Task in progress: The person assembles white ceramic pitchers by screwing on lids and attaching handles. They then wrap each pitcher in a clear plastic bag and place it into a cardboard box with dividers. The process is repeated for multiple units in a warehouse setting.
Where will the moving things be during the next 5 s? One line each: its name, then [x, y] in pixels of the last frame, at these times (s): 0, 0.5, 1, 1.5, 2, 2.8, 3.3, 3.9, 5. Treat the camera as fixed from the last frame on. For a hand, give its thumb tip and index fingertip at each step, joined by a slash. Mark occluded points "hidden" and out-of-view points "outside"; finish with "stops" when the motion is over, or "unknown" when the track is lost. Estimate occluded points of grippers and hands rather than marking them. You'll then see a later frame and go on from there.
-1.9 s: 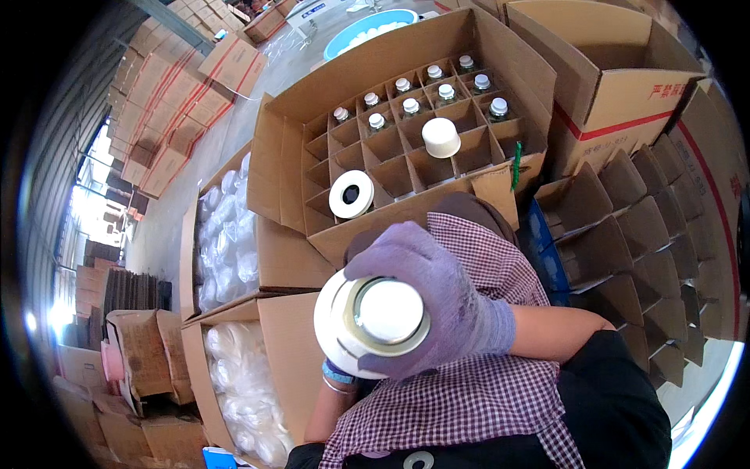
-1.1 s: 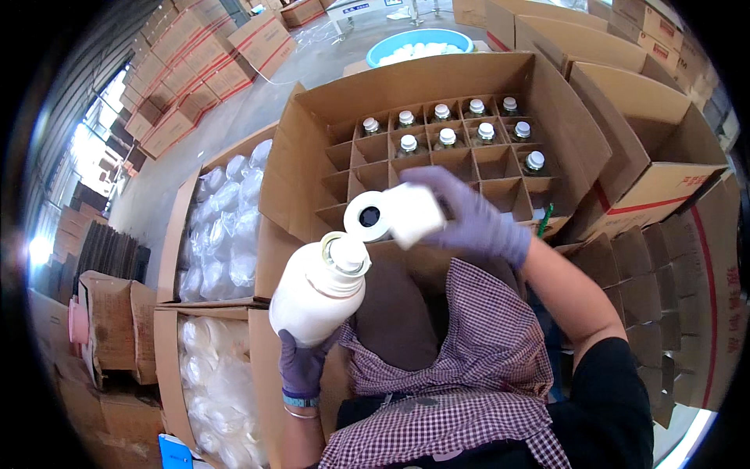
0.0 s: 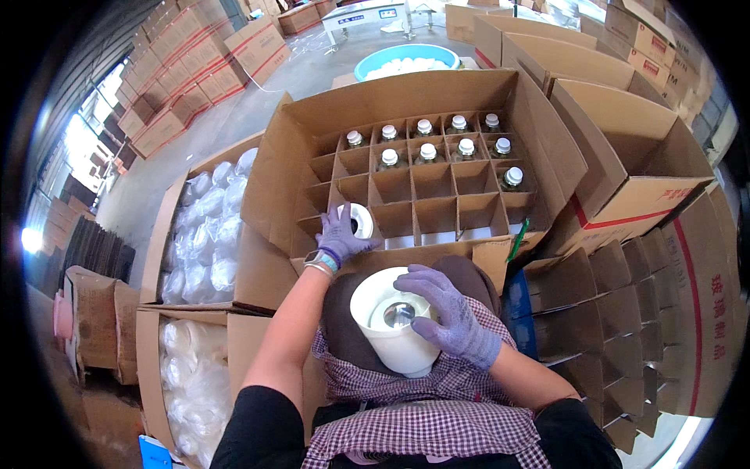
white pitcher with handle: [398, 321] [401, 329] [401, 329] [401, 329] [401, 329] [396, 329] [396, 309] [417, 372] [436, 369]
white round base with black center: [354, 223] [358, 234] [377, 254] [371, 248] [372, 256] [383, 274] [385, 267] hidden [440, 367]
left hand: [372, 243]/[347, 209] [324, 246]/[345, 211] [409, 316]/[398, 272] [399, 331]/[362, 244] [368, 331]/[364, 272] [344, 291]/[378, 287] [325, 279]/[332, 291] [399, 314]/[414, 303] [404, 399]/[397, 335]
right hand: [409, 325]/[402, 285] [375, 266]/[371, 204] [389, 254]/[393, 213] [374, 272]/[381, 212] [385, 246]/[371, 254] [413, 278]/[400, 280] [420, 323]/[394, 299] [427, 416]/[364, 376] [457, 375]/[443, 355]

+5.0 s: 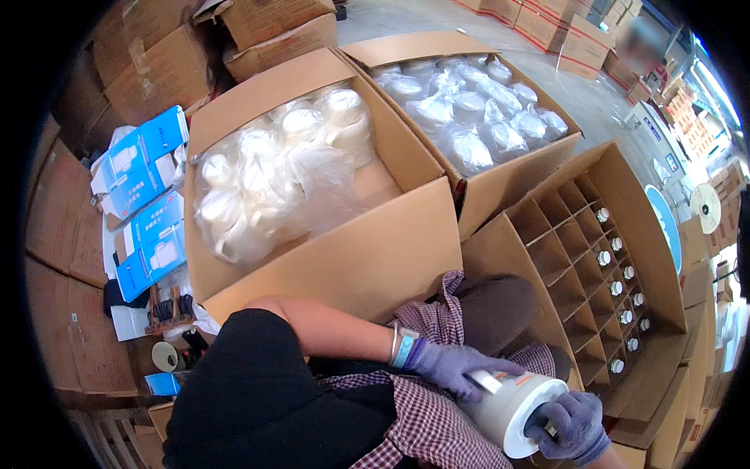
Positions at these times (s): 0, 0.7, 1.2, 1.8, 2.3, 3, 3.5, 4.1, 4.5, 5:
white pitcher with handle: [506, 408] [526, 353] [530, 359] [529, 356] [529, 356] [529, 356] [560, 353] outside outside hidden
white cup-shaped lid: hidden [471, 387] [480, 391] [481, 394] [481, 394] [481, 394] [514, 397] outside outside hidden
white round base with black center: [534, 417] [560, 331] [565, 331] hidden hidden hidden hidden hidden hidden hidden
clear plastic bag: [267, 188] [252, 199] [263, 182] [513, 39] [650, 277] [571, 284] [590, 370] outside outside hidden
left hand: [476, 403]/[523, 364] [249, 195]/[247, 172] [273, 177]/[269, 137] outside [645, 210]/[637, 176] [522, 270]/[523, 270] [530, 331]/[545, 315] [520, 383]/[528, 384] [553, 278]/[559, 278] [360, 148]/[364, 133]
right hand: [528, 430]/[546, 414] [582, 351]/[574, 339] [558, 372]/[565, 343] [554, 330]/[586, 283] [636, 280]/[632, 271] [555, 347]/[554, 343] [469, 416]/[543, 410] outside outside [589, 309]/[606, 296]

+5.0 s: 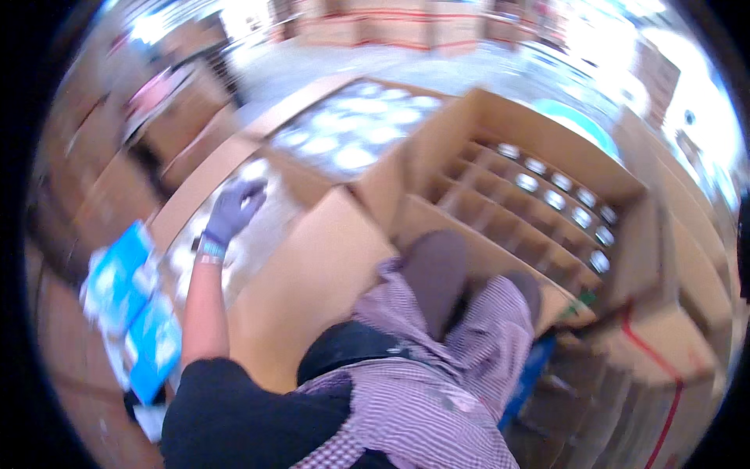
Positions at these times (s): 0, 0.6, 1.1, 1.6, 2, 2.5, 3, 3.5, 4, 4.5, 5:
white pitcher with handle: hidden [218, 255] [409, 268] [425, 261] [401, 209] [445, 240] [506, 260] [554, 295] [566, 309] [492, 318] [468, 285]
white cup-shaped lid: hidden [204, 236] [483, 290] [476, 305] [546, 234] [556, 236] stops
white round base with black center: hidden hidden hidden hidden hidden hidden [456, 183] [469, 217] stops
silver glass liner with white stopper: [526, 184] [526, 184] [526, 184] [526, 184] [526, 184] [526, 184] [526, 184] [518, 184] [527, 145] [420, 304] [452, 314]
left hand: [262, 197]/[262, 185] [223, 244]/[196, 221] [425, 316]/[445, 260] [356, 233]/[366, 226] [322, 199]/[341, 193] [365, 204]/[395, 216] [447, 180]/[444, 188] [523, 185]/[515, 169] [519, 154]/[532, 123] [430, 308]/[459, 234] [408, 282]/[405, 244]
right hand: [534, 226]/[545, 206] [668, 376]/[679, 369] [455, 314]/[510, 267] [454, 333]/[463, 306] [534, 223]/[558, 200] [487, 285]/[521, 230] [538, 320]/[566, 292] [577, 334]/[610, 321] [613, 342]/[625, 332] [572, 302]/[568, 277] [527, 309]/[548, 278]

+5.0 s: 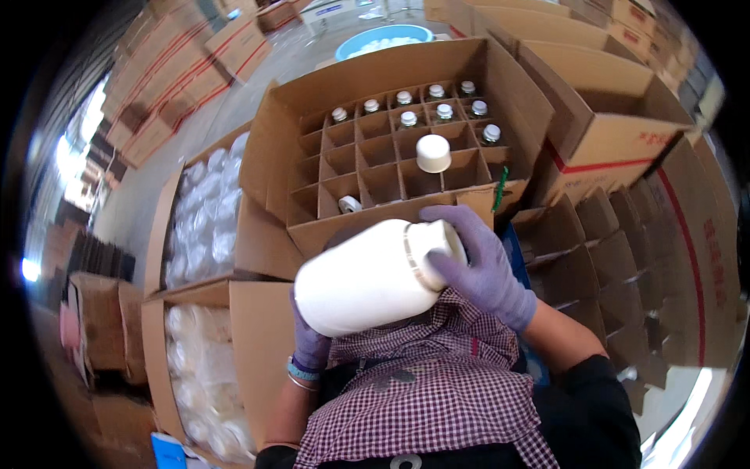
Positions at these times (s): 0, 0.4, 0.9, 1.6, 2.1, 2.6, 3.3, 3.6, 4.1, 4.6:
white pitcher with handle: [373, 278] [389, 324] [360, 332] [338, 294] [301, 262] [296, 251] [358, 248] [393, 265] [387, 250] [405, 291]
white cup-shaped lid: [434, 154] [434, 154] [434, 154] [434, 154] [435, 157] [382, 233] [425, 286] [409, 316] [407, 308] [413, 319]
white round base with black center: [349, 205] [349, 205] [349, 205] [349, 205] [349, 205] [349, 205] [349, 205] [349, 205] [357, 206] [334, 213]
silver glass liner with white stopper: [373, 319] [420, 323] [379, 324] [394, 275] [310, 244] [319, 242] [337, 239] [385, 241] [387, 240] hidden
right hand: [432, 262]/[434, 215] [380, 383]/[365, 264] [375, 385]/[357, 270] [366, 307]/[373, 232] [434, 165]/[423, 138] [382, 249]/[378, 207] [428, 250]/[419, 238] [405, 262]/[395, 234] [414, 261]/[399, 238] [350, 246]/[333, 178]

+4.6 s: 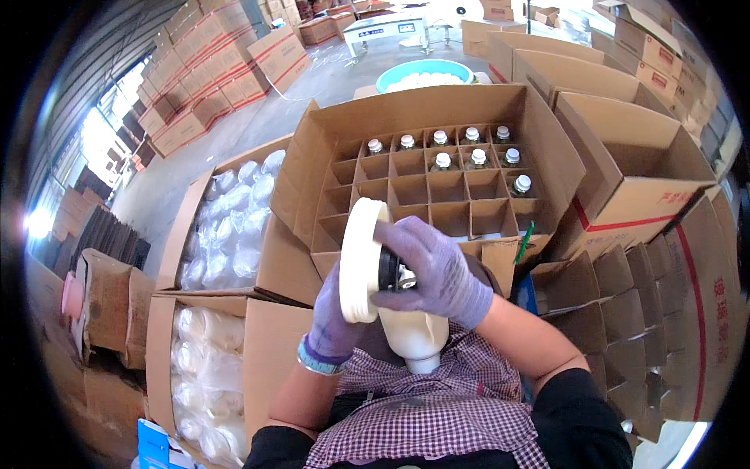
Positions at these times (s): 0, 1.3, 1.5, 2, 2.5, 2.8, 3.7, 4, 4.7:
white pitcher with handle: [415, 328] [415, 328] [415, 328] [415, 328] [414, 311] [410, 312] [407, 312] [415, 315] [418, 360]
white round base with black center: [368, 260] [366, 289] [366, 288] [413, 274] [407, 263] [401, 265] [398, 272] [404, 268] [450, 336]
left hand: [364, 277]/[373, 247] [408, 326]/[370, 253] [313, 307]/[348, 247] [427, 323]/[439, 290] [397, 284]/[408, 260] [385, 283]/[397, 268] [371, 277]/[372, 268] [391, 262]/[388, 246] [409, 372]/[415, 316]
right hand: [380, 294]/[372, 229] [378, 303]/[367, 253] [368, 333]/[343, 292] [409, 281]/[384, 256] [427, 267]/[413, 248] [421, 270]/[411, 263] [424, 310]/[401, 295] [433, 280]/[416, 271] [454, 367]/[404, 316]

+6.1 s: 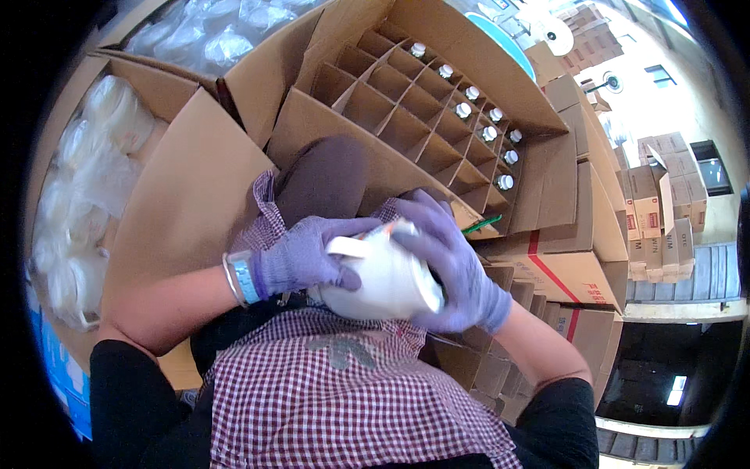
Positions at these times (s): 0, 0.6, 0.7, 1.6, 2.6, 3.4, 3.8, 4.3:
white pitcher with handle: [377, 279] [394, 223] [393, 217] [408, 210] [408, 210] [543, 330] [508, 436] hidden
white cup-shaped lid: hidden [338, 275] [342, 276] [359, 279] [359, 279] [511, 377] [494, 463] hidden
white round base with black center: [422, 272] [430, 183] [425, 177] hidden [384, 162] hidden hidden hidden
clear plastic bag: [77, 290] [77, 290] [73, 288] [542, 40] [401, 151] [546, 330] [487, 425] hidden
left hand: [356, 286]/[375, 226] [159, 200]/[123, 158] [84, 237]/[51, 223] outside [335, 197]/[330, 163] [456, 366]/[481, 353] [405, 209]/[421, 203] [243, 149]/[259, 124]
right hand: [412, 321]/[394, 229] [432, 194]/[426, 166] [436, 206]/[434, 175] [369, 109]/[426, 63] [403, 240]/[411, 233] [495, 369]/[523, 371] [488, 456]/[499, 462] [488, 373]/[488, 369]

